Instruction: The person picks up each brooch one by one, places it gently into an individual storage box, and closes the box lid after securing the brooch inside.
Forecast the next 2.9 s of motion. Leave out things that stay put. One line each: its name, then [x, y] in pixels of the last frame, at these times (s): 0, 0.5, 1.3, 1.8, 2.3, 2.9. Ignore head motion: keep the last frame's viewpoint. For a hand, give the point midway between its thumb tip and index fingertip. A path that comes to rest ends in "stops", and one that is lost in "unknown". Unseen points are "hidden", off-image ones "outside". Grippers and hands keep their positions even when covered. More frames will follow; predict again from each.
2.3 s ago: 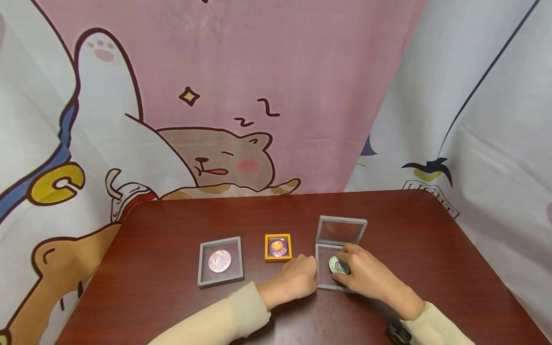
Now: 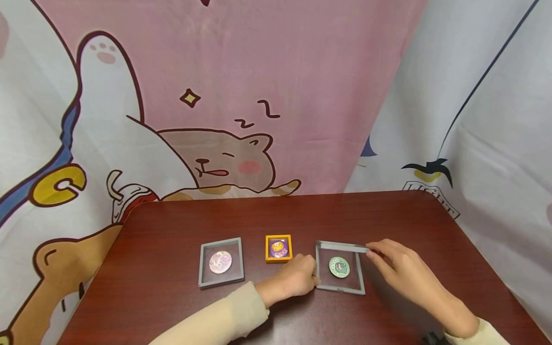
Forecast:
right hand: [373, 253] [371, 272] [368, 285] [368, 287] [369, 293] [369, 294]

